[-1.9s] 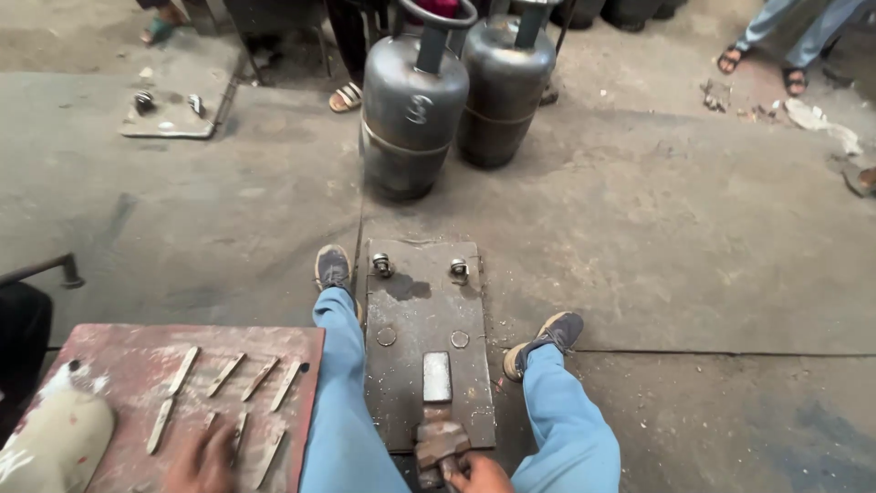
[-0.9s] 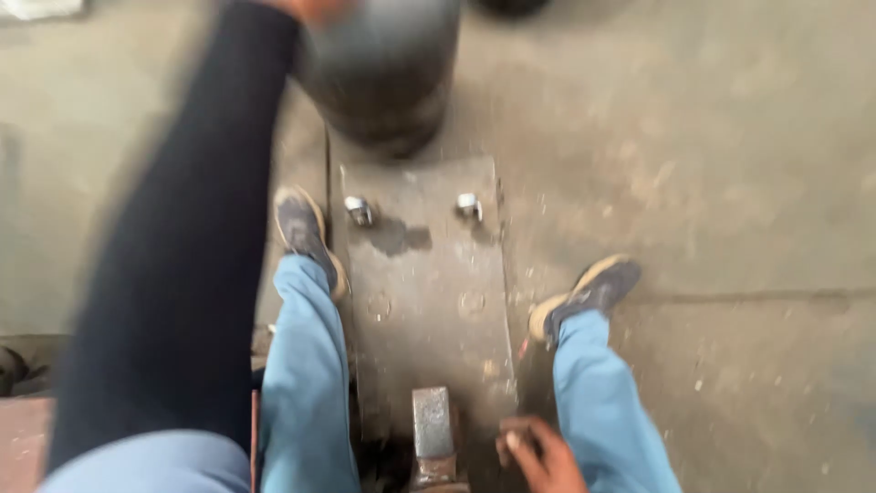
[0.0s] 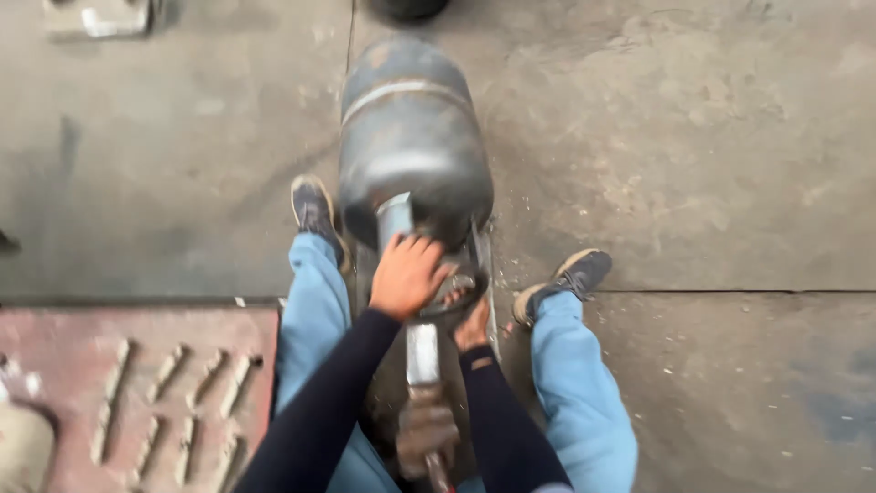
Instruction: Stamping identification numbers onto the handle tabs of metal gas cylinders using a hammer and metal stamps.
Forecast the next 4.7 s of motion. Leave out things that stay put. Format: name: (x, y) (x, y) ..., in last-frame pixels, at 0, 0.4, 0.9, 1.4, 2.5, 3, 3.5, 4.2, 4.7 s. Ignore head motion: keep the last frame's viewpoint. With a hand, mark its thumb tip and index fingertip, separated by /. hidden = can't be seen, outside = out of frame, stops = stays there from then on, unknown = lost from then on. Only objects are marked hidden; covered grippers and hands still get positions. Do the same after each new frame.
grey gas cylinder marked 669: (415, 153) (400, 157) (400, 160) (417, 202) (371, 247) stops
short-handled steel hammer: (428, 438) (428, 438) (428, 438) (428, 438) (447, 414) (687, 467) (442, 413) (450, 423) (630, 474)
steel number stamp: hidden hidden hidden outside (398, 343) (428, 343) (230, 492) outside outside
steel number stamp: hidden outside outside outside outside outside outside (405, 335) (416, 346)
left hand: (452, 265)/(437, 252) (341, 304)/(350, 307) (348, 255)/(347, 245) (381, 327)/(382, 328) (402, 364)/(396, 350) (410, 356)/(413, 346) outside (413, 347)/(403, 333) (410, 354)/(411, 343)
right hand: (482, 280)/(469, 290) (444, 293)/(447, 297) (450, 264)/(441, 281) (483, 320)/(477, 333) (447, 422)/(457, 412) (524, 423)/(536, 424) (441, 430)/(455, 415) (447, 443)/(463, 427) (461, 437)/(459, 421)

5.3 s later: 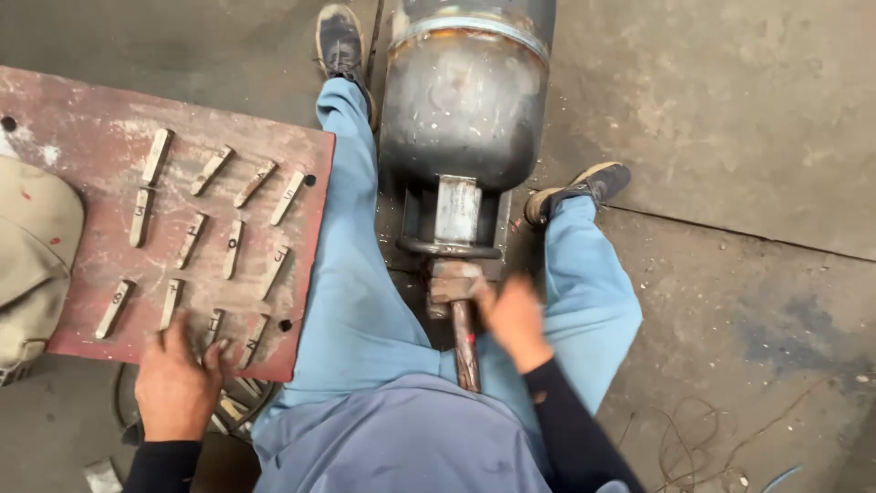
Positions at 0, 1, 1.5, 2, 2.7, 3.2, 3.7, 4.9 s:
grey gas cylinder marked 669: (465, 85) (502, 82) (495, 93) stops
short-handled steel hammer: (458, 301) (458, 301) (458, 301) (502, 268) (698, 275) (496, 290) (500, 300) (519, 298)
steel number stamp: (212, 331) (213, 358) stops
steel number stamp: (287, 197) (287, 197) (303, 195) (401, 216) (475, 228) (354, 165) hidden (310, 232)
steel number stamp: (255, 183) (255, 183) (255, 183) (255, 183) (255, 183) (255, 183) (359, 207) (267, 211)
steel number stamp: (211, 170) (211, 170) (211, 170) (211, 170) (211, 170) (211, 170) (211, 170) (246, 181)
left hand: (218, 330)/(180, 306) (493, 206)/(464, 203) (362, 212)/(353, 191) (413, 233)/(408, 215) (462, 233)/(468, 223) (367, 195)/(365, 170) (371, 217)/(364, 196) (262, 198)/(259, 182)
right hand: (475, 277)/(496, 283) (512, 213)/(495, 215) (504, 297)/(507, 298) (493, 291)/(506, 291) (577, 294)/(572, 297) (487, 305)/(503, 300) (497, 319)/(514, 310) (506, 313)/(521, 307)

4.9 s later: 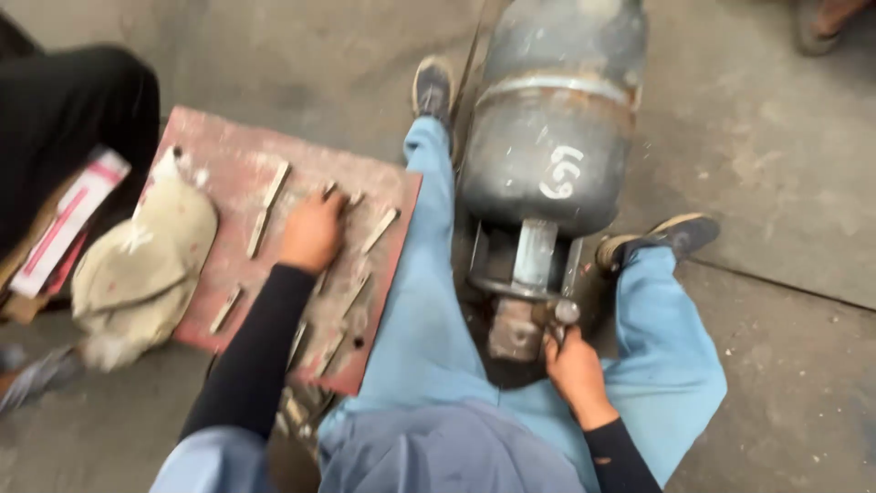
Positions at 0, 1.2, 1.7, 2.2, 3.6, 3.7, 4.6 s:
short-handled steel hammer: (558, 320) (556, 273) (557, 320) (560, 334) outside (683, 328) (547, 335)
steel number stamp: (327, 193) (521, 245) (314, 202) stops
steel number stamp: (276, 185) (276, 185) (259, 199) (545, 250) (538, 261) (541, 259) (539, 246)
left hand: (338, 208)/(337, 194) (504, 261)/(509, 248) (263, 210)/(251, 192) (546, 259)/(547, 248) (532, 268)/(538, 257) (531, 267)/(537, 256) (541, 258)/(537, 244)
right hand: (545, 332)/(560, 329) (541, 312)/(558, 312) (548, 339)/(563, 335) (545, 348)/(561, 342) (702, 330)/(682, 335) (618, 316)/(619, 323) (528, 356)/(545, 350)

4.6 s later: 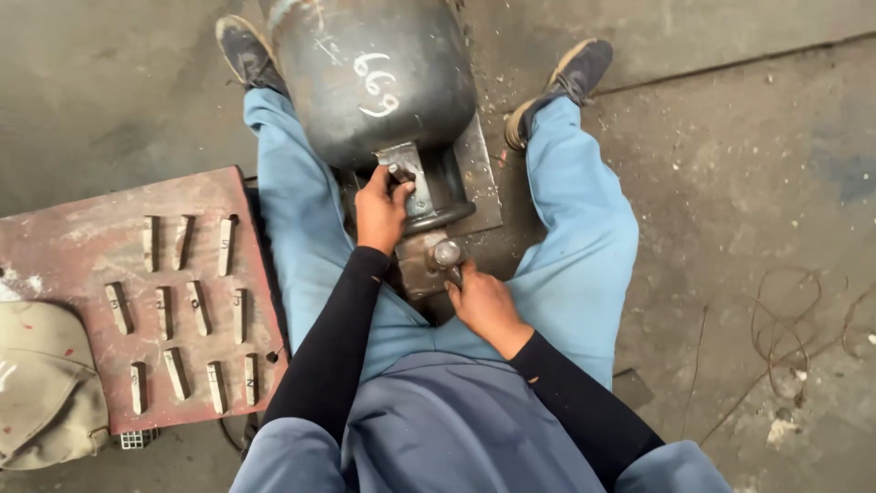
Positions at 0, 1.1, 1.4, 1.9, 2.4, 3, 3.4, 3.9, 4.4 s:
grey gas cylinder marked 669: (372, 66) (372, 66) (372, 66) (372, 66) (372, 66) (372, 66) (372, 66) (373, 39) outside
short-handled steel hammer: (446, 262) (472, 246) (470, 247) (451, 252) (480, 248) (458, 227) (437, 258) (459, 283) (459, 283)
steel number stamp: (398, 174) (70, 225) (99, 253) stops
steel number stamp: (238, 315) (238, 315) (238, 315) (229, 321) (411, 184) (415, 196) (228, 305) (237, 318) (237, 318)
left hand: (408, 184)/(398, 172) (103, 224)/(69, 227) (138, 251)/(100, 256) (242, 332)/(232, 318) (422, 187)/(412, 177) (401, 209)/(401, 196) (233, 318)/(219, 308) (481, 212)/(474, 179) (329, 21)/(336, 23)
right hand: (448, 286)/(465, 271) (466, 270)/(484, 251) (462, 273)/(481, 253) (450, 275)/(470, 260) (474, 272)/(483, 275) (454, 256)/(472, 238) (445, 264)/(460, 270) (510, 175)/(486, 175) outside

